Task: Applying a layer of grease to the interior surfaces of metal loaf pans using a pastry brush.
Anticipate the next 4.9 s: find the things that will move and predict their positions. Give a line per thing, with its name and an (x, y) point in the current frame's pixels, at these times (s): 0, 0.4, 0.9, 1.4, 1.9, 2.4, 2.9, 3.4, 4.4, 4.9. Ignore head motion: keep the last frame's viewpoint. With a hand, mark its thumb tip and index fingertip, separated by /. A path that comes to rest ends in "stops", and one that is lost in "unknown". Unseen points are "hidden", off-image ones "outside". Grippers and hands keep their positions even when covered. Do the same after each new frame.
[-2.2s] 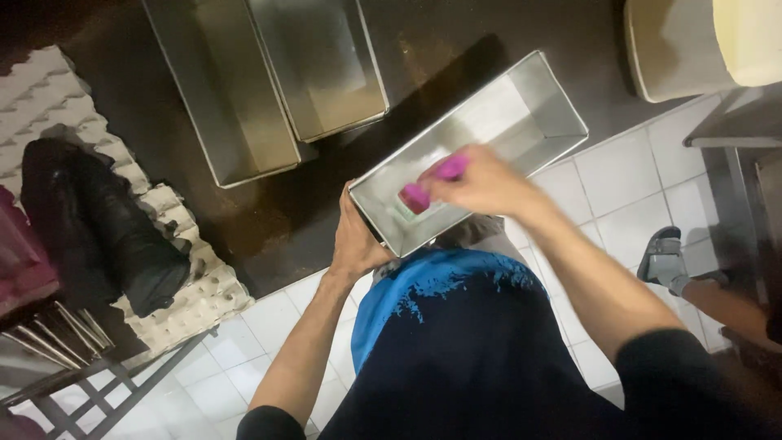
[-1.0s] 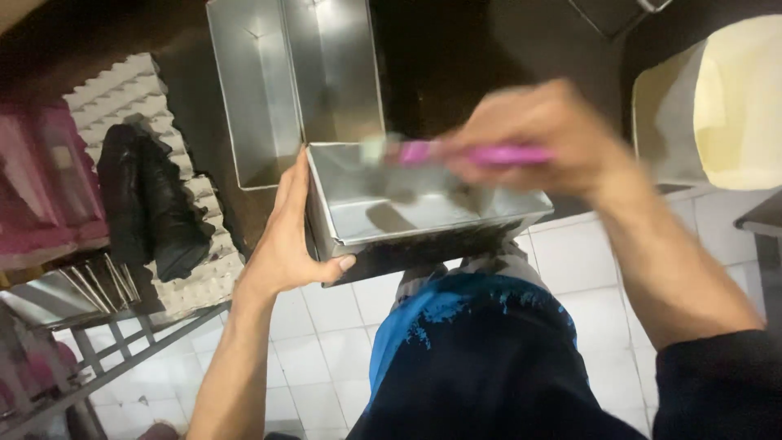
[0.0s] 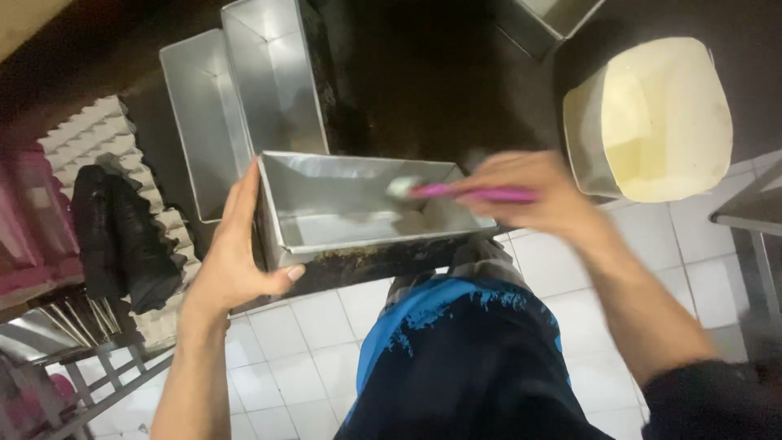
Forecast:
pink pastry brush: (462, 192) (437, 202) (501, 176) (568, 135) (486, 260) (454, 224) (426, 215) (489, 185) (480, 189) (653, 237)
metal loaf pan: (373, 210) (371, 207) (373, 215) (354, 228) (377, 209) (378, 223) (372, 220) (374, 228) (376, 235) (409, 122)
left hand: (297, 269)/(255, 151) (299, 268)/(253, 149) (295, 270)/(257, 152) (325, 308)/(254, 174) (360, 314)/(325, 255) (365, 325)/(344, 283) (346, 310)/(330, 275) (355, 329)/(331, 287) (350, 343)/(303, 277) (463, 212)/(369, 207)
right hand: (457, 203)/(445, 188) (453, 205)/(443, 190) (498, 198)/(491, 182) (533, 140)/(538, 138) (450, 265)/(468, 280) (429, 227)/(447, 239) (428, 214)/(442, 221) (461, 188)/(473, 199) (476, 189)/(481, 185) (645, 230)/(642, 239)

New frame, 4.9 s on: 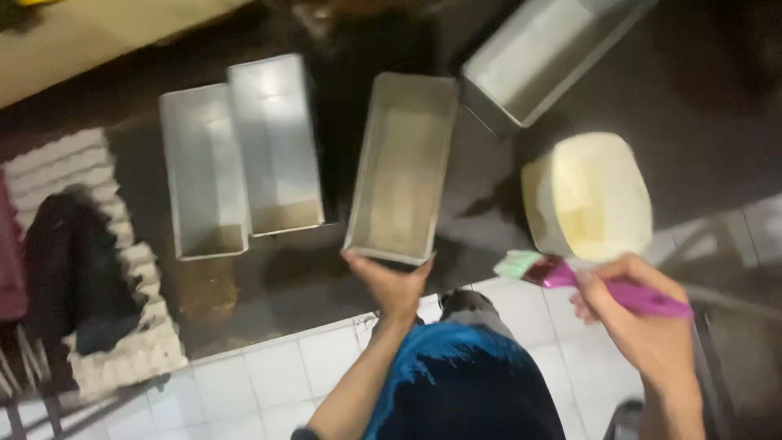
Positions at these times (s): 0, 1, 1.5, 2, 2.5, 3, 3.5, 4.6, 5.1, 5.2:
pink pastry brush: (589, 284) (327, 273) (387, 252) (396, 248) (369, 253) (344, 261) (420, 257) (358, 260) (407, 260) (326, 281)
metal loaf pan: (403, 167) (412, 122) stops
metal loaf pan: (276, 144) (308, 275) (300, 272) (295, 272) (289, 262) (301, 273) (302, 256) (255, 262) (281, 261) (284, 260)
left hand: (433, 257)/(346, 245) (324, 298)/(319, 264) (326, 303)/(321, 263) (314, 302)/(313, 261) (317, 300)/(316, 262) (319, 300)/(321, 269) (315, 300)/(333, 297) (309, 300)/(311, 271) stops
right hand: (582, 278)/(580, 285) (328, 277)/(325, 261) (382, 253)/(384, 240) (391, 244)/(392, 221) (364, 259)/(367, 249) (335, 261)/(339, 254) (414, 260)/(417, 256) (346, 264)/(350, 262) (403, 254)/(406, 251) (338, 279)/(337, 271)

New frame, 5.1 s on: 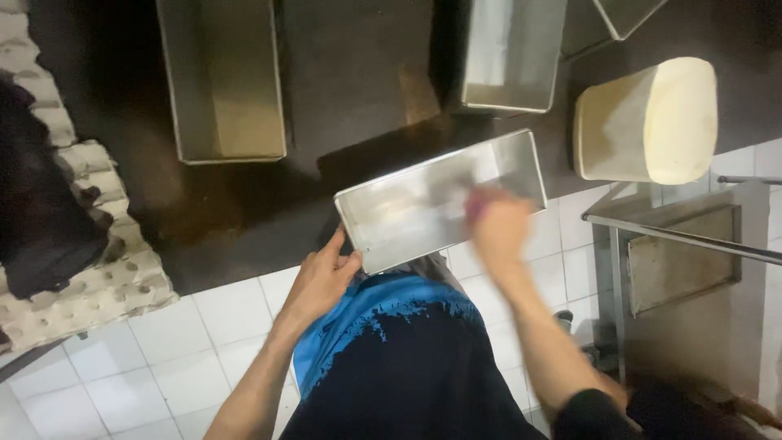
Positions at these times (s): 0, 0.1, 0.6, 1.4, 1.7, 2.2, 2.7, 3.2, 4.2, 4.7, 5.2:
pink pastry brush: (472, 203) (383, 228) (460, 202) (389, 233) (409, 227) (423, 221) (399, 216) (767, 144) (754, 159) (467, 171) (476, 179)
metal loaf pan: (441, 200) (435, 197) (430, 215) (441, 202) (434, 207) (427, 203) (416, 207) (469, 215) (490, 219) (447, 223) (447, 222)
left hand: (359, 252)/(340, 219) (357, 254)/(342, 217) (370, 295)/(316, 201) (375, 268)/(345, 198) (373, 268)/(342, 202) (371, 271)/(341, 204) (366, 278)/(341, 202) (416, 292)/(382, 200) (452, 293)/(446, 178) (435, 296)/(403, 169) (436, 294)/(407, 168)
right hand: (467, 196)/(469, 193) (398, 224)/(396, 216) (455, 201)/(455, 182) (382, 234)/(381, 228) (396, 236)/(396, 228) (418, 226)/(420, 218) (404, 228)/(402, 222) (763, 135)/(735, 134) (750, 156)/(741, 145) (452, 165)/(457, 163) (473, 178)/(470, 170)

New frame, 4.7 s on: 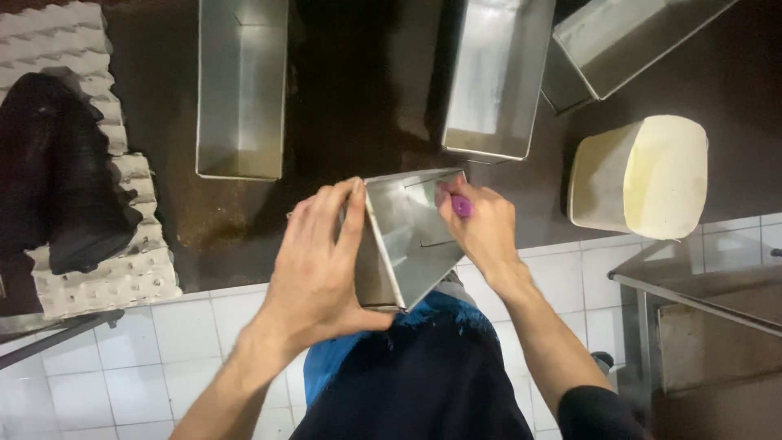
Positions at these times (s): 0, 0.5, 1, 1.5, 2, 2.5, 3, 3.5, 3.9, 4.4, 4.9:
pink pastry brush: (453, 200) (460, 209) (444, 210) (454, 220) (511, 219) (527, 224) (463, 256) (366, 242) (371, 230) (352, 234) (332, 249)
metal loaf pan: (401, 238) (401, 237) (405, 234) (411, 232) (402, 220) (389, 245) (391, 240) (403, 232) (403, 227) (400, 227) (390, 228)
left hand: (387, 310)/(357, 180) (386, 307)/(363, 181) (385, 302)/(368, 176) (383, 304)/(367, 174) (383, 307)/(364, 168) (350, 325)/(313, 206) (333, 309)/(292, 222) (336, 298)/(303, 216) (344, 287)/(310, 214) (341, 290)/(305, 219) (330, 298)/(301, 217)
right hand: (439, 193)/(446, 192) (456, 208)/(456, 200) (447, 215)/(448, 206) (452, 223)/(448, 215) (490, 230)/(491, 217) (513, 222)/(515, 209) (461, 254)/(462, 242) (353, 240)/(348, 230) (363, 228)/(354, 219) (343, 235)/(340, 236) (334, 251)/(327, 245)

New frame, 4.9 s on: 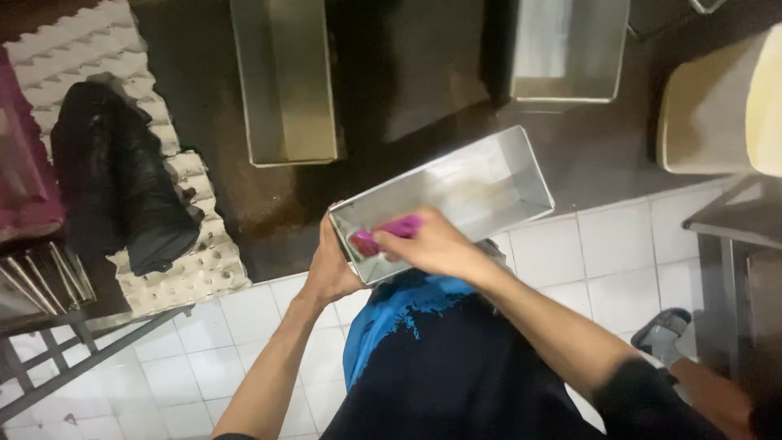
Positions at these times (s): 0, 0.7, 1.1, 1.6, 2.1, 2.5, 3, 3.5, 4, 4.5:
pink pastry brush: (385, 233) (380, 244) (374, 234) (530, 204) (466, 234) (428, 214) (422, 182) (433, 179) (502, 167) (531, 155)
metal loaf pan: (441, 204) (437, 204) (437, 207) (392, 208) (398, 174) (401, 174) (398, 177) (399, 183) (409, 216) (416, 210)
left hand: (391, 282)/(351, 206) (389, 275)/(342, 201) (379, 288)/(342, 202) (372, 303)/(325, 226) (367, 283)/(345, 243) (373, 278)/(335, 213) (379, 277)/(343, 215) (388, 289)/(358, 217) (379, 319)/(359, 229) (400, 323)/(392, 241)
right hand: (387, 235)/(380, 230) (383, 242)/(381, 245) (376, 227)/(371, 226) (528, 197)/(523, 198) (443, 237)/(465, 244) (417, 210)/(426, 217) (426, 183)/(433, 191) (443, 167)/(456, 174) (490, 152)/(496, 167) (519, 150)/(517, 161)

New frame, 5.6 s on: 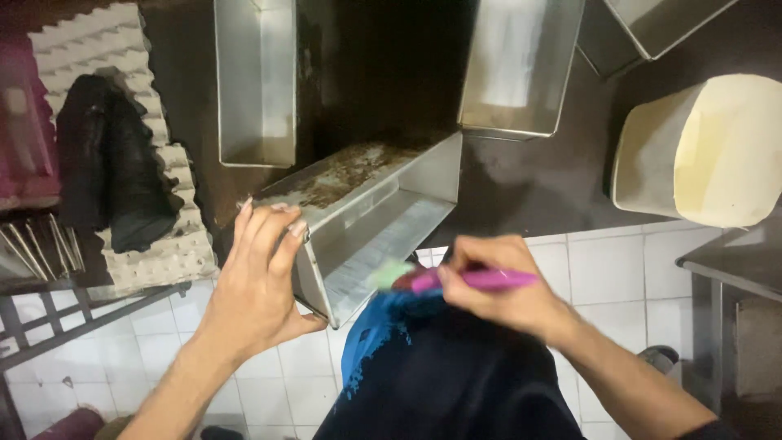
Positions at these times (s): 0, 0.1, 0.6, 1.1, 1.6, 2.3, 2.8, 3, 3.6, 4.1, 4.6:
pink pastry brush: (452, 279) (453, 267) (349, 218) (320, 168) (393, 137) (411, 140) (378, 152) (423, 141) (426, 162) (409, 174) (777, 151)
metal loaf pan: (360, 220) (359, 217) (334, 196) (331, 184) (335, 194) (332, 184) (335, 172) (328, 186) (323, 189) (312, 189) (344, 185)
left hand: (330, 310)/(300, 223) (329, 310)/(292, 218) (295, 273)/(231, 134) (291, 255)/(232, 103) (274, 244)/(211, 109) (271, 238)/(205, 106) (282, 230)/(212, 88) (262, 237)/(197, 110) (254, 247)/(198, 122) (254, 245)/(192, 132) (384, 265)/(280, 263)
right hand: (444, 264)/(464, 271) (445, 258)/(463, 268) (353, 230)/(330, 216) (323, 188)/(302, 169) (385, 165)/(374, 146) (402, 163)/(392, 147) (389, 164)/(376, 149) (415, 161)/(405, 146) (430, 175)/(419, 161) (417, 172)/(401, 160) (762, 147)/(774, 132)

